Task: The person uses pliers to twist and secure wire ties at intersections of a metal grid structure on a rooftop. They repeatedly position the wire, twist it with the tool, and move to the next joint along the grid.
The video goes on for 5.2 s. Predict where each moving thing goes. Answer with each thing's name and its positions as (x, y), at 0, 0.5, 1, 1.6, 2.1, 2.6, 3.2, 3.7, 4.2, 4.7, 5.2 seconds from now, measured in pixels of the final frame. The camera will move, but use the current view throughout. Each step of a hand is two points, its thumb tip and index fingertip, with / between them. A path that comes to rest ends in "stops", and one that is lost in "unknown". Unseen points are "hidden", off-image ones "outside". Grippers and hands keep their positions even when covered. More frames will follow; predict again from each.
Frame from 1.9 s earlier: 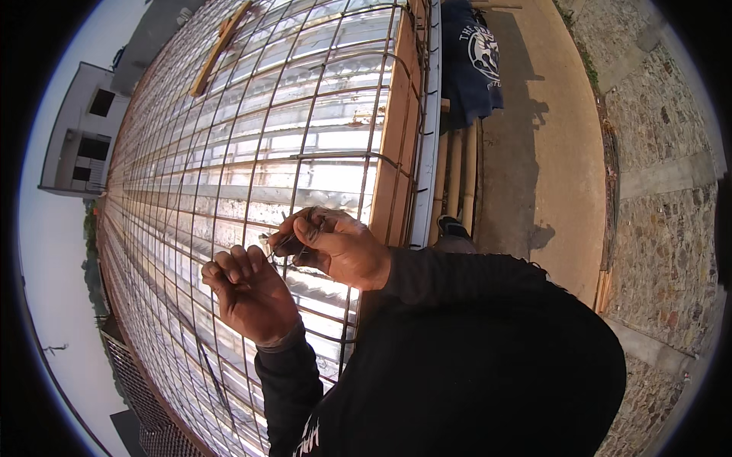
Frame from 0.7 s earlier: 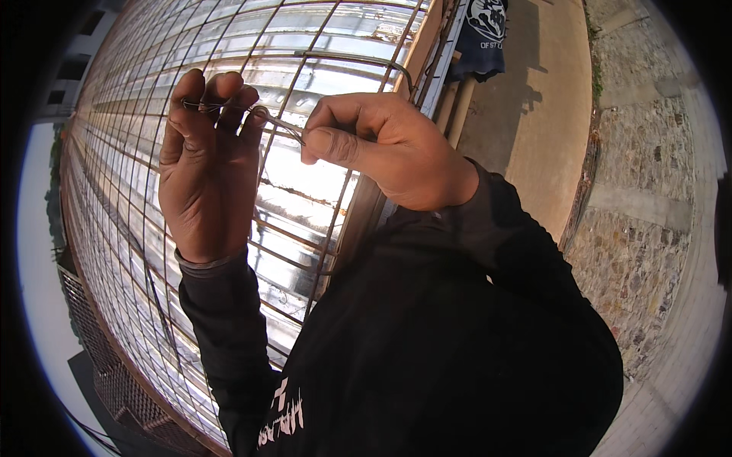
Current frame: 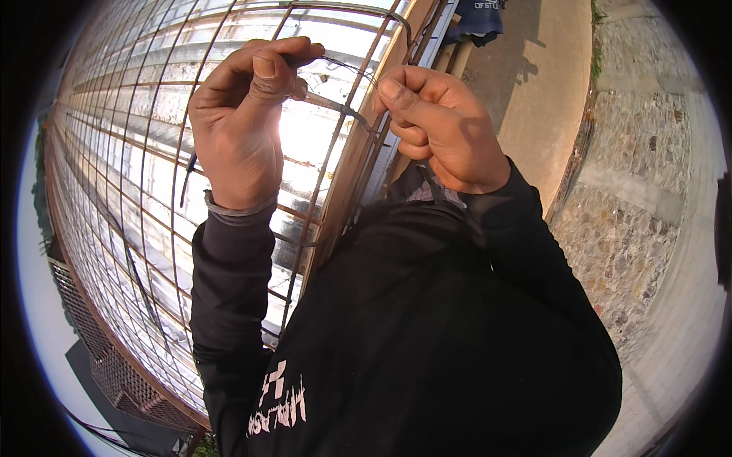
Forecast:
thin tie wire: (349, 66) (432, 139) (406, 132) hidden hidden hidden hidden hidden hidden hidden hidden
left hand: (262, 60)/(295, 44) (384, 244)/(388, 200) (404, 191)/(377, 173) (379, 164)/(369, 178) (361, 160)/(355, 153) (379, 175)/(356, 151) (364, 172)/(357, 170) (368, 164)/(366, 163) (373, 163)/(365, 158) (370, 162)/(369, 170) (372, 161)/(368, 170)
right hand: (392, 89)/(383, 114) (459, 139)/(454, 144) (414, 129)/(409, 130) (383, 136)/(380, 142) (375, 135)/(374, 138) (375, 141)/(376, 146) (405, 165)/(396, 160) (396, 199)/(396, 191) (376, 154)/(377, 153) (368, 144)/(374, 152) (371, 150)/(377, 142)

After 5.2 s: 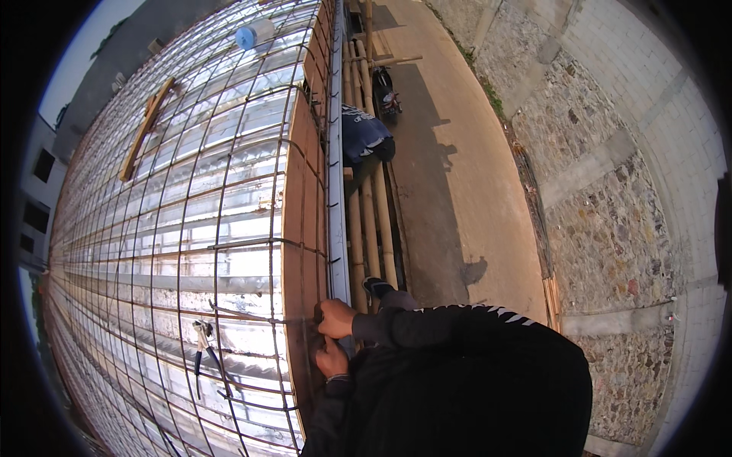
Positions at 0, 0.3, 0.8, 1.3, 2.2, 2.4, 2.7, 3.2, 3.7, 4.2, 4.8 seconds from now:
thin tie wire: hidden hidden hidden hidden (326, 328) (327, 327) (329, 327) (318, 321) (320, 319) (326, 317) (339, 312)
left hand: (328, 333)/(331, 341) (334, 332)/(328, 332) (333, 336)/(331, 334) (331, 342)/(332, 341) (339, 331)/(336, 327) (339, 331)/(336, 327) (342, 339)/(338, 336) (353, 366)/(347, 351) (330, 370)/(316, 347) (276, 395)/(264, 377) (207, 345)/(190, 340)
right hand: (322, 327)/(325, 318) (321, 315)/(331, 320) (324, 325)/(329, 322) (337, 315)/(335, 309) (332, 315)/(335, 322) (329, 323)/(334, 322) (324, 317)/(324, 323) (329, 321)/(333, 326) (337, 325)/(338, 319) (336, 312)/(336, 313) (349, 304)/(359, 311)

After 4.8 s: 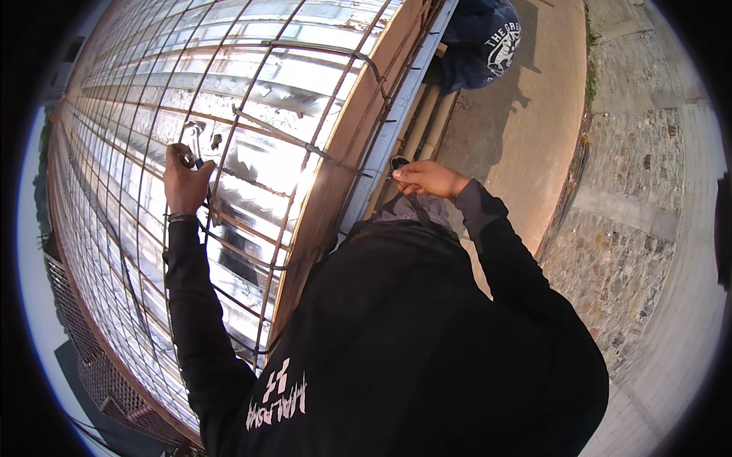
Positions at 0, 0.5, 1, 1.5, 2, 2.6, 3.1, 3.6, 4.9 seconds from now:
blue-handled pliers: (192, 151) (201, 151) (202, 154) (206, 154) (183, 186) (175, 114) (396, 150) (427, 148) (391, 189)
thin tie wire: (375, 175) (369, 183) (365, 183) (364, 173) (356, 147) hidden hidden hidden hidden
left hand: (206, 162)/(188, 152) (212, 167)/(195, 173) (211, 166)/(194, 177) (212, 157)/(200, 173) (185, 174)/(169, 197) (159, 137)/(197, 125) (378, 173)/(358, 156) (388, 158)/(397, 169) (415, 197)/(400, 199)
right hand: (393, 172)/(395, 184) (383, 196)/(390, 195) (377, 196)/(387, 189) (378, 172)/(397, 176) (380, 116)/(380, 119) (265, 264)/(228, 194) (393, 203)/(366, 176) (445, 168)/(431, 150) (405, 203)/(402, 172)

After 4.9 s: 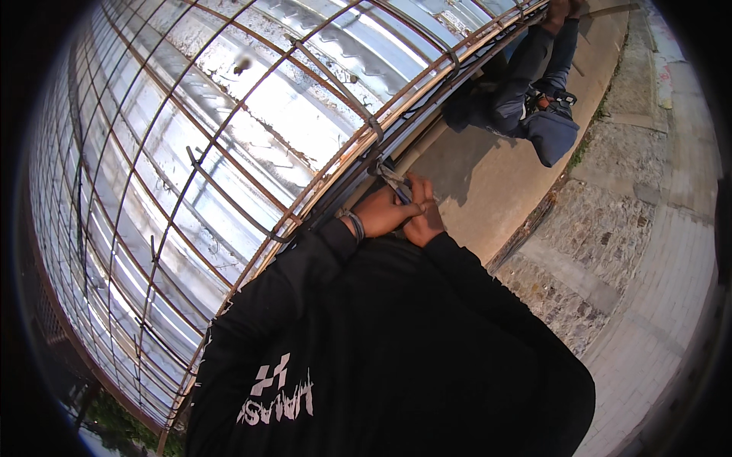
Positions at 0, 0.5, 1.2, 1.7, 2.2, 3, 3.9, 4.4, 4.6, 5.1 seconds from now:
blue-handled pliers: (397, 186) (396, 186) (404, 185) (417, 187) (411, 184) (415, 173) (420, 167) (423, 195) (418, 191) (410, 200)
left hand: (427, 206)/(404, 199) (394, 170)/(405, 184) (400, 153)/(404, 162) (404, 156)/(408, 164) (403, 150)/(409, 157) (404, 141)/(418, 149) (415, 152)/(422, 160) (407, 159)/(415, 165) (407, 157)/(413, 170) (411, 155)/(406, 172)
right hand: (401, 204)/(410, 173) (405, 205)/(403, 216) (444, 216)/(420, 215) (438, 206)/(441, 181) (450, 220)/(436, 218) (454, 209)/(439, 203) (453, 175)/(447, 164) (440, 199)/(428, 203) (421, 217)/(420, 221) (418, 225)/(425, 224)

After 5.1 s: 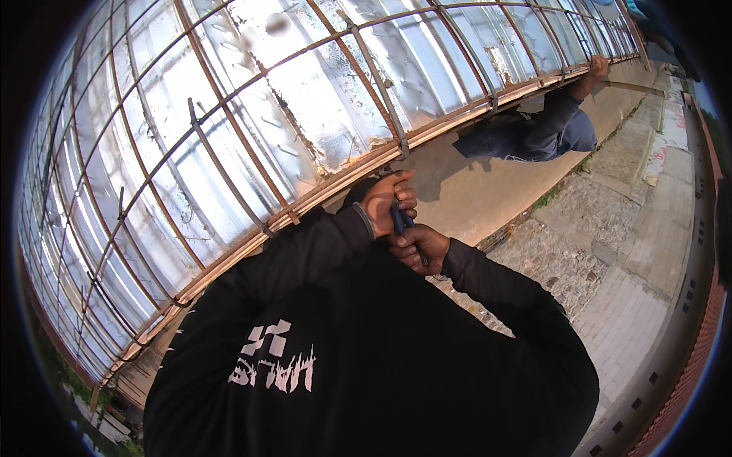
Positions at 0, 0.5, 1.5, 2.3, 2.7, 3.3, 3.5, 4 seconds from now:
blue-handled pliers: (396, 214) (395, 218) (390, 220) (383, 212) (276, 138) (298, 97) (300, 75) (266, 94)
thin tie wire: hidden hidden hidden hidden hidden (336, 130) (318, 119) (331, 60)
left hand: (408, 170)/(399, 186) (402, 179)/(400, 186) (406, 187)/(397, 192) (403, 239)/(423, 195) (340, 167)/(326, 105) (319, 138)/(306, 99) (308, 111)/(302, 84) (254, 101)/(277, 78)
right hand: (398, 240)/(404, 241) (392, 239)/(389, 242) (377, 246)/(389, 241) (393, 266)/(395, 208) (337, 210)/(338, 151) (358, 107)/(334, 123) (334, 99)/(326, 102) (329, 81)/(329, 67)

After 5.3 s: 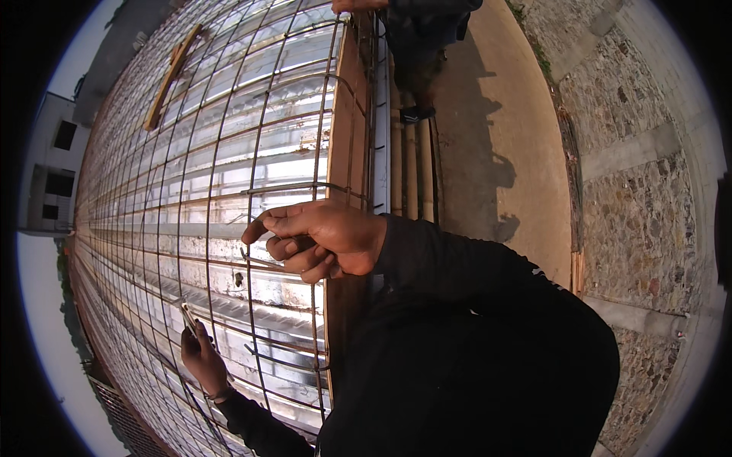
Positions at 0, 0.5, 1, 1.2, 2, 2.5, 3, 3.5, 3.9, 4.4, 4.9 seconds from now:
blue-handled pliers: (191, 324) (229, 305) (229, 301) (221, 299) (213, 300) (213, 315) (218, 333) (218, 325) (223, 273) (220, 279) (214, 143)
thin tie wire: (252, 222) (450, 94) (400, 157) (392, 185) (440, 249) (436, 212) (430, 169) (421, 125) (413, 91) (376, 104) (371, 108)
left hand: (200, 326)/(200, 326) (226, 313)/(218, 309) (240, 311)/(224, 305) (237, 313)/(219, 300) (231, 318)/(211, 302) (230, 333)/(210, 312) (226, 337)/(214, 328) (221, 328)/(214, 322) (222, 282)/(217, 269) (227, 287)/(207, 272) (348, 93)/(350, 93)
right hand: (272, 216)/(258, 241) (453, 100)/(427, 99) (395, 169)/(386, 166) (388, 195)/(380, 190) (437, 257)/(440, 258) (432, 242)/(434, 243) (429, 174)/(429, 173) (424, 124)/(422, 121) (412, 92)/(413, 91) (385, 111)/(383, 108) (374, 102)/(365, 100)

